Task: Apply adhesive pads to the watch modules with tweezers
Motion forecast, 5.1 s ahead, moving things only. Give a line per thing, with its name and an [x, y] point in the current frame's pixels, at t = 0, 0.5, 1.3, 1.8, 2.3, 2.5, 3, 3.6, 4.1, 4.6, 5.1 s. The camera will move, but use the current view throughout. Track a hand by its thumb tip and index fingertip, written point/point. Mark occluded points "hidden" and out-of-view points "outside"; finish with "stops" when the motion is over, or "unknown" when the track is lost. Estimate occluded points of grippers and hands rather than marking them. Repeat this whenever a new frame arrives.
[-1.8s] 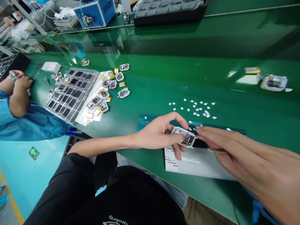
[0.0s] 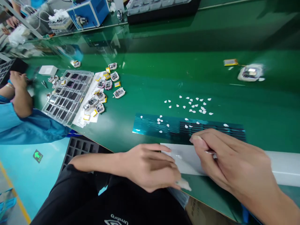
metal tweezers: [211, 152] [205, 140] [196, 136] [225, 121] [227, 132] [223, 131] [231, 129] [230, 134] [213, 133] [215, 134] [217, 143]
white watch module with battery: [180, 182] [168, 165] [167, 162] [171, 167] [190, 141] [190, 143] [190, 143] [164, 127] [168, 142] [170, 144] [170, 145]
left hand: [182, 181]/[175, 171] [168, 169]/[163, 163] [167, 167]/[162, 161] [170, 170]/[176, 167] [192, 153]/[202, 133] [189, 154]/[201, 133] [190, 154]/[200, 133] [166, 127]/[170, 127] [162, 140]/[171, 140] [163, 143]/[167, 142] [164, 143]/[166, 141]
right hand: [197, 139]/[195, 148] [193, 135]/[186, 151] [183, 134]/[181, 149] [206, 118]/[199, 131] [231, 121]/[210, 137] [226, 122]/[207, 139] [218, 122]/[206, 137] [206, 134]/[198, 139] [197, 137]/[189, 140] [198, 138]/[189, 141] [193, 139]/[182, 138]

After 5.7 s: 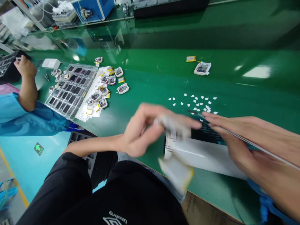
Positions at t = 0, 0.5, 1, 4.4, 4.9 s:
metal tweezers: [244, 139] [229, 154] [217, 167] hidden hidden
white watch module with battery: [174, 127] [173, 107] [165, 110] [136, 54] [136, 54]
left hand: [166, 126]/[180, 127] [180, 104]/[179, 108] [191, 110]/[164, 112] unknown

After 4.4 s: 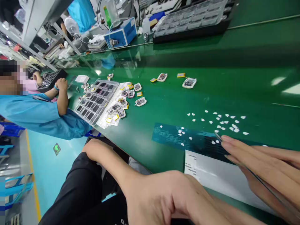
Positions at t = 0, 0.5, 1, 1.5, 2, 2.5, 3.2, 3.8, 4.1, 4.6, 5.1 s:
metal tweezers: hidden hidden [273, 193] outside [250, 169] [240, 172] [240, 174] [238, 172] [238, 173] [224, 174] [247, 164]
white watch module with battery: [189, 83] [189, 83] [180, 83] [210, 126] [213, 143] [211, 147] [211, 151] [210, 149] [210, 148] [207, 150] [209, 155]

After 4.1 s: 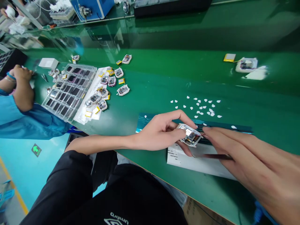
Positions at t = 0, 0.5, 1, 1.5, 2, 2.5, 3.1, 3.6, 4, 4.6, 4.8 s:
metal tweezers: [213, 156] [201, 159] [221, 148] [246, 134] [231, 143] [204, 150] [207, 142] [208, 139] [206, 144] [259, 135] [253, 137]
white watch module with battery: [190, 135] [186, 136] [190, 142] [192, 129] [178, 154] [179, 155] [179, 155] [179, 156] [179, 156] [191, 142] [202, 149]
white label backing sheet: [205, 164] [205, 164] [205, 164] [205, 164] [205, 164] [205, 164] [205, 164] [205, 164] [205, 164] [205, 164] [228, 171]
left hand: [191, 135]/[193, 129] [188, 140]/[191, 132] [196, 145]/[188, 142] [200, 134]/[200, 127] [175, 159]/[176, 157] [174, 157]/[176, 154] [170, 156]/[176, 153] [173, 157]/[177, 153] [173, 156]/[177, 153] [193, 145]/[201, 142] [198, 154]/[215, 140]
right hand: [217, 151]/[207, 129] [203, 144]/[201, 126] [201, 138]/[192, 137] [222, 131]/[213, 153] [219, 130]/[205, 152] [197, 148]/[196, 167] [196, 138]/[189, 153] [199, 136]/[189, 149] [197, 143]/[193, 156] [260, 123]/[236, 137] [244, 125]/[224, 141]

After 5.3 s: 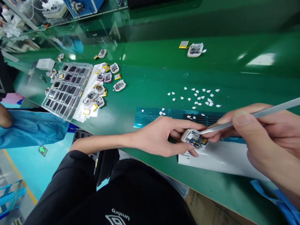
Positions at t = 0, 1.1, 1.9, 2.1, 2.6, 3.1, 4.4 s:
metal tweezers: [244, 119] [250, 126] [223, 147] [224, 151] [269, 150] [228, 169] [227, 156]
white watch module with battery: [195, 139] [178, 119] [183, 141] [184, 141] [174, 82] [169, 98] [167, 99]
left hand: [195, 150]/[212, 130] [177, 118]/[182, 114] [174, 138]/[174, 137] [176, 136]/[175, 136] [170, 83]/[174, 90] [178, 101]/[170, 101] [196, 106]/[175, 101]
right hand: [227, 113]/[213, 129] [226, 127]/[214, 130] [204, 140]/[182, 134] [208, 141]/[186, 132] [236, 132]/[225, 116] [213, 154]/[194, 135] [201, 156]/[195, 136]

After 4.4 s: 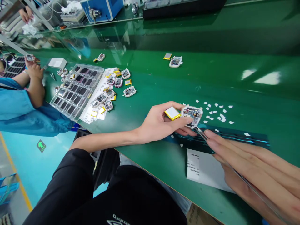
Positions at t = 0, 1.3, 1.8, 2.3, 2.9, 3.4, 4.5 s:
metal tweezers: [244, 178] [286, 219] [275, 181] [239, 173] [242, 172] [233, 170] [216, 170]
white watch module with battery: [192, 116] hidden [141, 59] stops
white watch module with battery: [176, 62] [168, 67] [258, 157] [217, 145] [212, 145] [214, 151] [205, 145]
left hand: [217, 123]/[189, 113] [168, 65]/[172, 63] [247, 141]/[237, 132] [219, 142]/[219, 135] [212, 144]/[213, 139] [213, 149]/[217, 145] [208, 147]/[201, 138]
right hand: [213, 174]/[209, 152] [233, 164]/[249, 173] [234, 144]/[267, 131] [237, 153]/[218, 140] [225, 143]/[225, 141] [242, 147]/[231, 129] [226, 149]/[218, 133]

